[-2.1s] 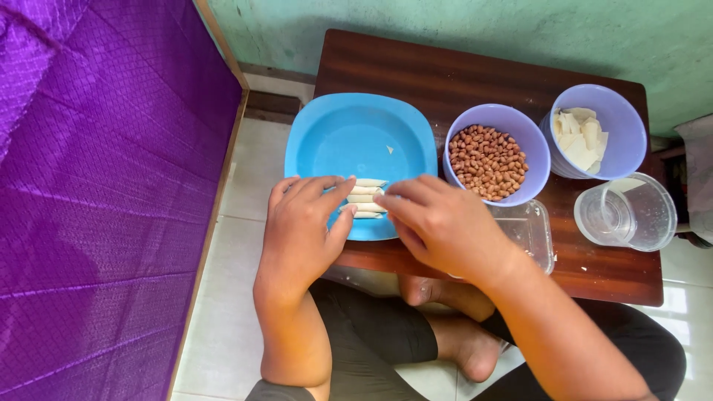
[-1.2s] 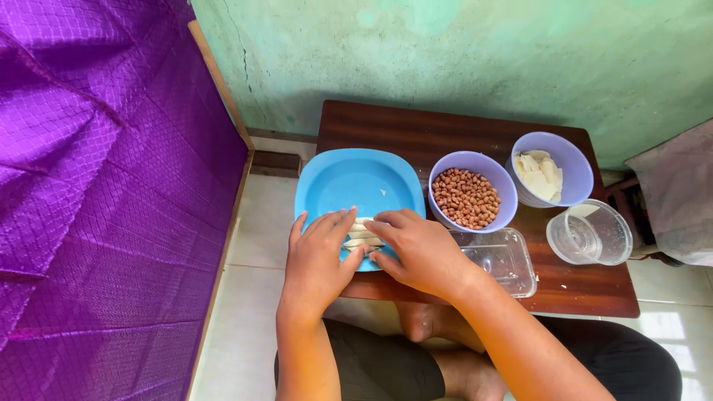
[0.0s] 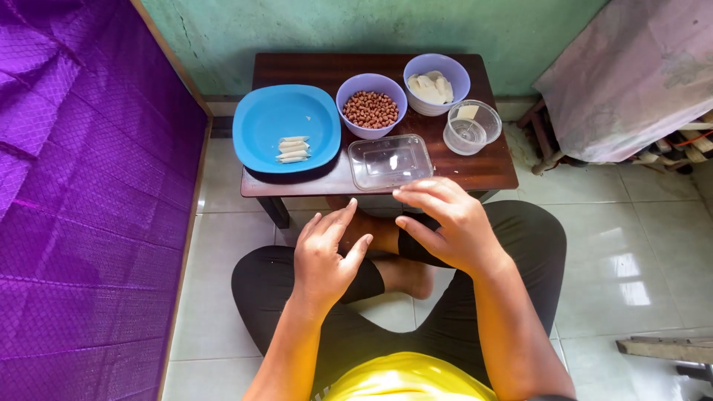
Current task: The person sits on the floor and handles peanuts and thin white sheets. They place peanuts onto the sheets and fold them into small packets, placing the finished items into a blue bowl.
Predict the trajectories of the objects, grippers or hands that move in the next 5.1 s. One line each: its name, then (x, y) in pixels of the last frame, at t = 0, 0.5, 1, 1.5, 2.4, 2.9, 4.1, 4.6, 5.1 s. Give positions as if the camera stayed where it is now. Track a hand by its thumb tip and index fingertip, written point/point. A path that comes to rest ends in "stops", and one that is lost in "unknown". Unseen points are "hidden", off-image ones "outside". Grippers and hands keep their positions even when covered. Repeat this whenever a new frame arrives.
thin white square pastry sheet: hidden hidden hidden hidden (431, 81) (437, 98) (417, 138) (415, 140) (406, 137)
left hand: (371, 237)/(357, 200) (377, 222)/(373, 191) (418, 136)/(420, 120) (430, 96)/(419, 96) (422, 88)/(429, 83) (416, 114)/(420, 101) (406, 145)/(400, 137) (405, 144)/(400, 136) (400, 156)/(381, 139)
right hand: (396, 216)/(397, 194) (434, 207)/(431, 183) (474, 125)/(470, 96) (452, 117)/(456, 84) (459, 113)/(461, 75) (451, 111)/(451, 79) (429, 132)/(428, 116) (428, 148)/(421, 126) (416, 146)/(416, 129)

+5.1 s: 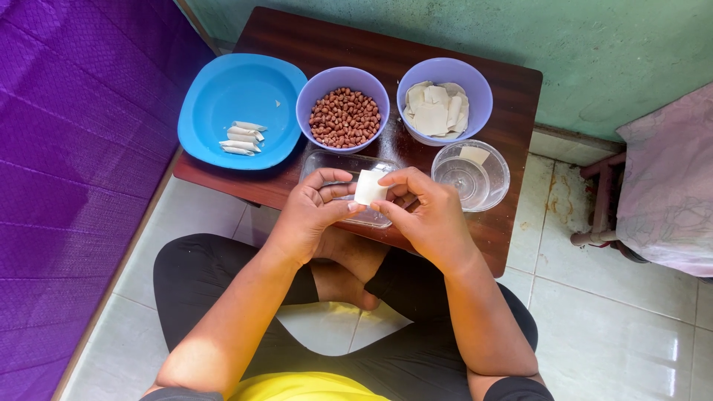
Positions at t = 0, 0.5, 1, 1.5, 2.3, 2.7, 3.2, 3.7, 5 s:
thin white square pastry sheet: (371, 187) (356, 189) (354, 190) (355, 188) (355, 190) (358, 190) (358, 190) (354, 192) (352, 192)
left hand: (356, 207)/(347, 175) (339, 207)/(343, 190) (336, 203)/(342, 188) (344, 202)/(344, 180) (339, 192)/(340, 186) (347, 201)/(344, 188) (350, 206)/(344, 188) (337, 214)/(334, 189) (328, 134)/(331, 134)
right hand: (375, 206)/(380, 184) (363, 208)/(365, 187) (360, 207)/(364, 175) (364, 207)/(370, 178) (365, 210)/(375, 190) (363, 203)/(370, 180) (363, 205)/(366, 177) (355, 220)/(357, 196) (349, 156)/(347, 136)

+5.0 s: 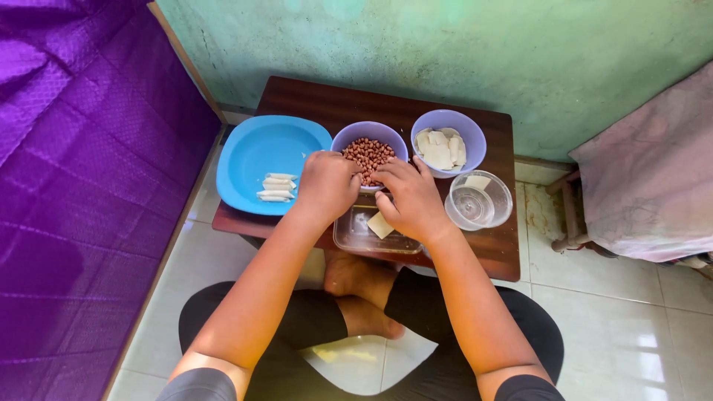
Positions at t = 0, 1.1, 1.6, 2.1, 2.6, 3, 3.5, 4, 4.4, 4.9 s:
thin white square pastry sheet: (381, 225) (381, 225) (381, 225) (393, 221) (389, 215) (398, 221) (403, 214) (403, 208) (407, 217) (408, 228)
left hand: (355, 177)/(356, 176) (357, 171)/(367, 168) (377, 218)/(375, 210) (392, 237)/(389, 224) (387, 230)/(383, 222) (394, 219)/(395, 217) (401, 207)/(398, 195) (406, 215)/(397, 194) (405, 223)/(398, 202) (408, 225)/(402, 206)
right hand: (380, 194)/(374, 177) (375, 188)/(368, 174) (383, 201)/(383, 200) (409, 232)/(404, 217) (410, 234)/(404, 209) (400, 228)/(400, 210) (414, 211)/(414, 201) (421, 204)/(422, 198) (411, 213)/(410, 195) (413, 215)/(410, 207)

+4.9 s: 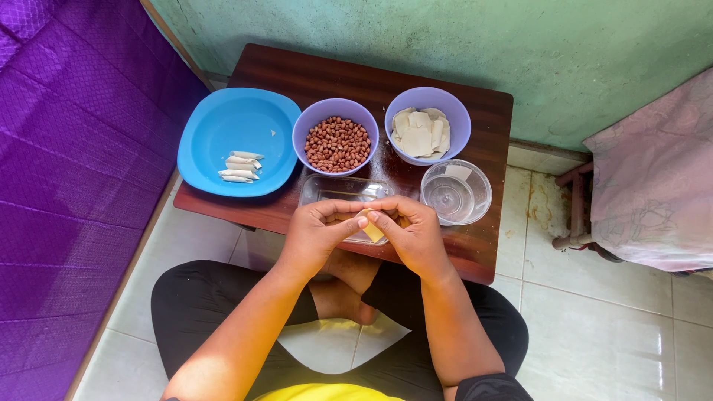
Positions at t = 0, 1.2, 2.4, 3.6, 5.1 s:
thin white square pastry sheet: (372, 226) (367, 211) (364, 205) (366, 212) (375, 234)
left hand: (365, 225)/(363, 202) (359, 214)/(356, 201) (364, 221)/(357, 197) (366, 227)/(363, 205) (373, 244)/(376, 229)
right hand: (369, 215)/(367, 206) (373, 210)/(374, 195) (368, 219)/(370, 198) (374, 210)/(375, 192) (369, 217)/(374, 189)

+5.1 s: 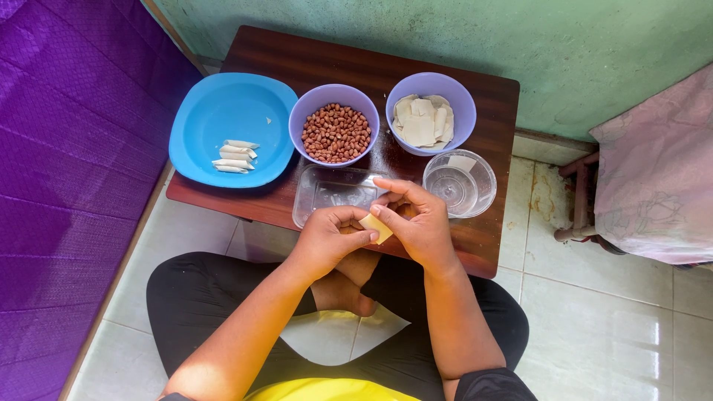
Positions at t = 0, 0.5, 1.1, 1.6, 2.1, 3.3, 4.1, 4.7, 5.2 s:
thin white square pastry sheet: (377, 228) (378, 229) (372, 218) (367, 204) (367, 200) (365, 218) (360, 213) (362, 208) (363, 202)
left hand: (374, 239)/(377, 223) (373, 238)/(376, 222) (369, 228)/(368, 211) (362, 214)/(356, 196) (362, 211)/(354, 193) (366, 209)/(365, 195) (368, 215)/(365, 211) (372, 216)/(368, 211) (370, 221)/(367, 217)
right hand: (370, 211)/(375, 182) (369, 212)/(378, 177) (372, 208)/(380, 173) (380, 206)/(385, 174) (378, 209)/(385, 174) (374, 218)/(373, 203) (375, 216)/(374, 202) (379, 213)/(378, 199) (382, 208)/(382, 196)

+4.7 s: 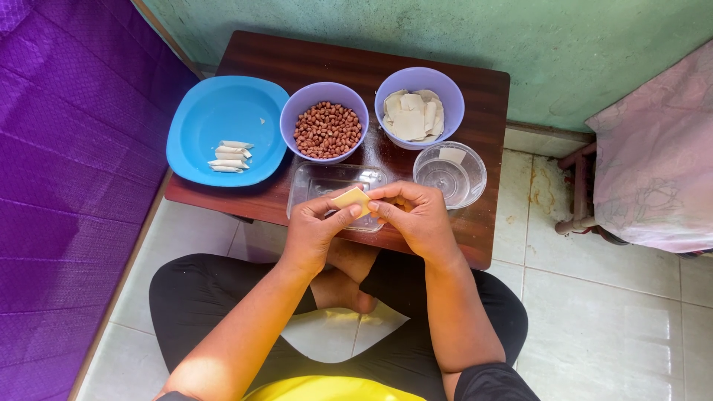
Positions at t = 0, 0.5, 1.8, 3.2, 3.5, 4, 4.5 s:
left hand: (363, 209)/(359, 204) (362, 215)/(360, 211) (352, 207)/(351, 200) (345, 207)/(343, 203) (357, 219)/(357, 214) (348, 207)/(348, 203) (357, 216)/(356, 212)

